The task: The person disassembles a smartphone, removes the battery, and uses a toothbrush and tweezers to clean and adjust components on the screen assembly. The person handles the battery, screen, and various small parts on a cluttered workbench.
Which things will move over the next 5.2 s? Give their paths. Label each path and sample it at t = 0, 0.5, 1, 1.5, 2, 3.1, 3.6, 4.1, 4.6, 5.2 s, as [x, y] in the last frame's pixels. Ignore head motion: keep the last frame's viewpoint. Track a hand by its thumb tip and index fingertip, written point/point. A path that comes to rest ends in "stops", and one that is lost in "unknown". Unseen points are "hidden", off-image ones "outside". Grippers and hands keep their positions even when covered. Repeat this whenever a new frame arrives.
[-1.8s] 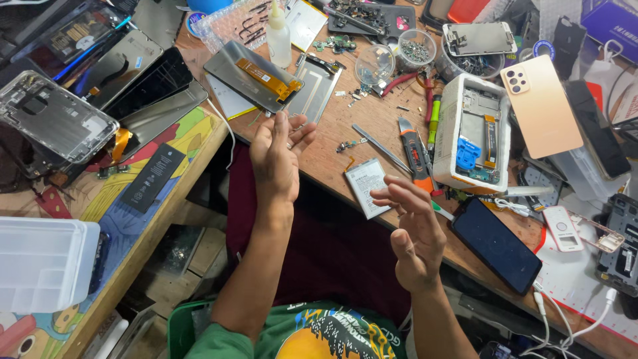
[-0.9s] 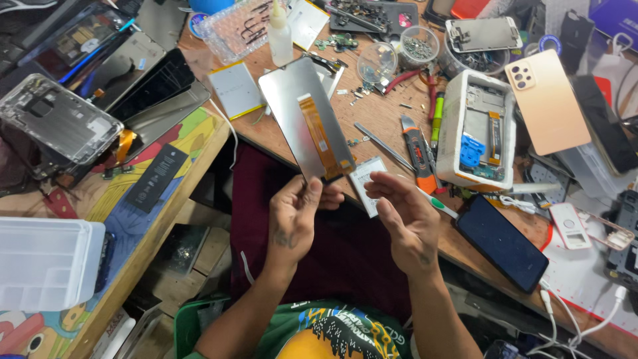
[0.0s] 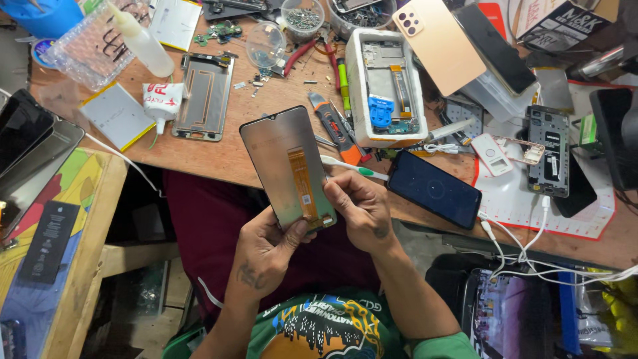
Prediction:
phone screen panel with orange flex cable: [288, 171] [308, 174] [310, 169] [301, 161] [298, 167] [282, 170] [281, 174] [268, 173] [289, 187] [294, 195]
left hand: [306, 222]/[311, 210] [314, 225]/[321, 214] [315, 221]/[322, 206] [309, 212]/[315, 201] [300, 206]/[313, 210] [283, 185]/[295, 202] [281, 189]/[293, 199] [267, 191]/[283, 205] [288, 204]/[304, 211] [296, 214]/[307, 216]
right hand: [331, 189]/[326, 192] [347, 198]/[346, 203] [353, 193]/[352, 197] [379, 187]/[367, 212] [344, 200]/[338, 207] [332, 204]/[327, 204] [328, 194]/[325, 199] [335, 207]/[326, 205] [330, 191]/[325, 194] [330, 186]/[322, 184]

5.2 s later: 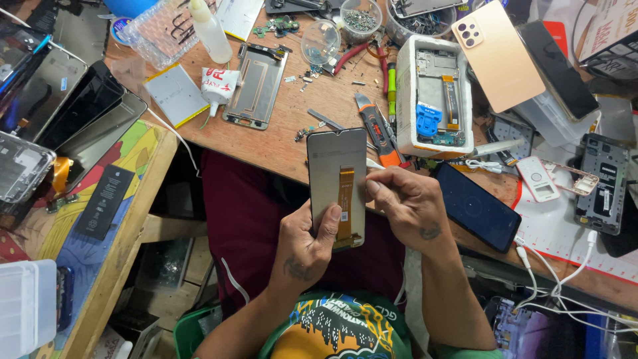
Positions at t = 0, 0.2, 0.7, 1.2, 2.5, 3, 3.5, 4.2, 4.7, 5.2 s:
phone screen panel with orange flex cable: [337, 189] [336, 189] [308, 178] [265, 174] [243, 168] [246, 167] [291, 179] [307, 171] [268, 142] [248, 145]
metal tweezers: [337, 127] [337, 127] [337, 127] [336, 129] [339, 179] [344, 193] [464, 129] [473, 145] [376, 201] [308, 149]
white phone battery: [350, 172] [350, 172] [350, 172] [350, 172] [350, 172] [337, 164] [456, 99] [455, 107] stops
left hand: [338, 207]/[346, 211] [338, 207]/[342, 212] [310, 194]/[319, 202] [274, 190]/[284, 193] [272, 185]/[265, 185] [276, 187]/[268, 186] [309, 199]/[308, 194] [327, 198]/[320, 182] [291, 167]/[261, 144] [272, 169]/[243, 151]
right hand: [373, 185]/[365, 183] [368, 184]/[368, 185] [369, 177]/[367, 179] [365, 153]/[366, 138] [325, 197]/[344, 166] [354, 195]/[353, 174] [477, 118]/[476, 109] [438, 167]/[432, 157] [354, 190]/[355, 174] [300, 167]/[295, 151]

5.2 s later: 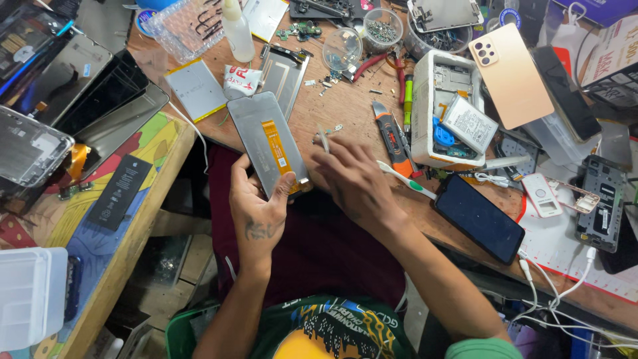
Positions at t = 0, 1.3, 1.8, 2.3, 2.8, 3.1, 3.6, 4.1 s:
phone screen panel with orange flex cable: [269, 147] [310, 151] stops
metal tweezers: [329, 155] [364, 206] [385, 218] [375, 222] [364, 217] [367, 216] [370, 220] [372, 219]
small flex cable part: [330, 132] [329, 106] stops
left hand: [292, 172]/[263, 152] [321, 179]/[282, 148] [342, 197]/[337, 182] [335, 185]/[336, 174] stops
right hand: [319, 172]/[316, 156] [346, 196]/[348, 176] [373, 203]/[377, 197] [361, 208]/[371, 209] [355, 209]/[366, 216] [358, 208]/[369, 213] stops

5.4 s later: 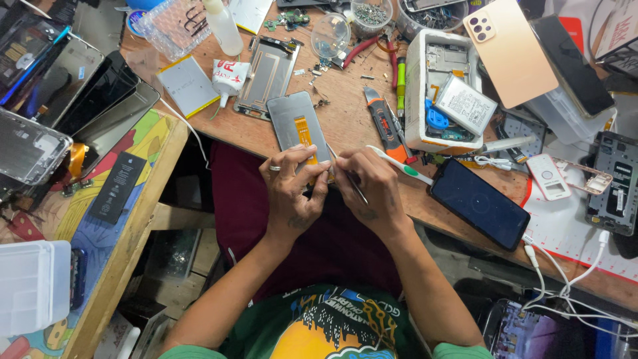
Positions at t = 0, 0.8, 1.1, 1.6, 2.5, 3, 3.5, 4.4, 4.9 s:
metal tweezers: [347, 175] [352, 202] [343, 185] [349, 177] [349, 205] [343, 193] [337, 190] stops
left hand: [326, 176]/[327, 166] [323, 176]/[323, 165] [325, 192]/[318, 161] [313, 191]/[326, 163] [297, 195]/[316, 173] stops
right hand: [336, 166]/[344, 164] [341, 195]/[348, 194] [332, 176]/[340, 174] [336, 169]/[348, 169] [335, 194]/[343, 194] [332, 182]/[339, 180] [327, 180]/[334, 181] stops

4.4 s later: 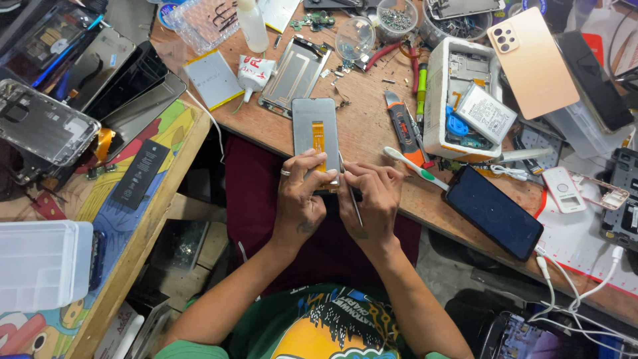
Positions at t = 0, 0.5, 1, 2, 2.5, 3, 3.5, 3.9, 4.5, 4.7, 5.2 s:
metal tweezers: [351, 189] [349, 190] [349, 195] [350, 198] [351, 197] [350, 188] [350, 196] [347, 186] [349, 187] [353, 210] [352, 212]
right hand: [341, 178]/[349, 181] [340, 179]/[347, 181] [341, 183]/[347, 186] [341, 185]/[348, 188] [343, 184]/[350, 187] [340, 176]/[347, 177] [340, 185]/[347, 188] [339, 177]/[346, 179] [340, 178]/[346, 178] [343, 198]/[350, 200] [343, 198]/[350, 203]

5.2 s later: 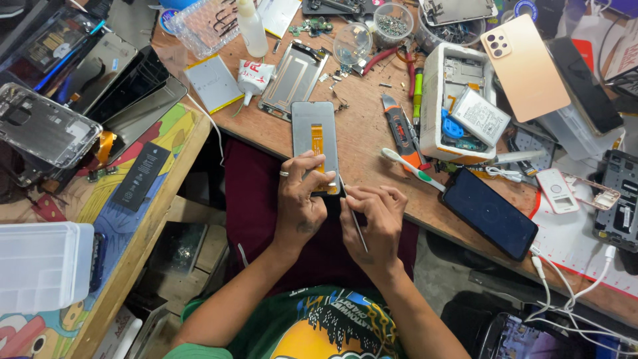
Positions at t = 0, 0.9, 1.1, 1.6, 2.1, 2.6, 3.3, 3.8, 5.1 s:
phone screen panel with orange flex cable: [315, 150] [316, 150] [316, 151] [316, 156] [318, 159] [318, 157] [317, 156] [319, 154] [326, 189]
metal tweezers: [353, 212] [351, 189] [350, 195] [351, 201] [353, 203] [353, 202] [353, 191] [352, 189] [380, 192]
left hand: [313, 192]/[328, 176] [315, 189]/[329, 175] [315, 194]/[330, 166] [319, 202]/[334, 170] [307, 207]/[313, 165] [306, 167]/[313, 170] [322, 166]/[326, 173] [324, 165]/[327, 171] [326, 213]/[329, 215]
right hand: [344, 199]/[351, 203] [341, 177]/[348, 181] [341, 185]/[348, 185] [342, 193]/[349, 189] [344, 196]/[352, 194] [344, 193]/[350, 192] [345, 181]/[350, 181] [344, 179]/[351, 180] [354, 193]/[352, 203]

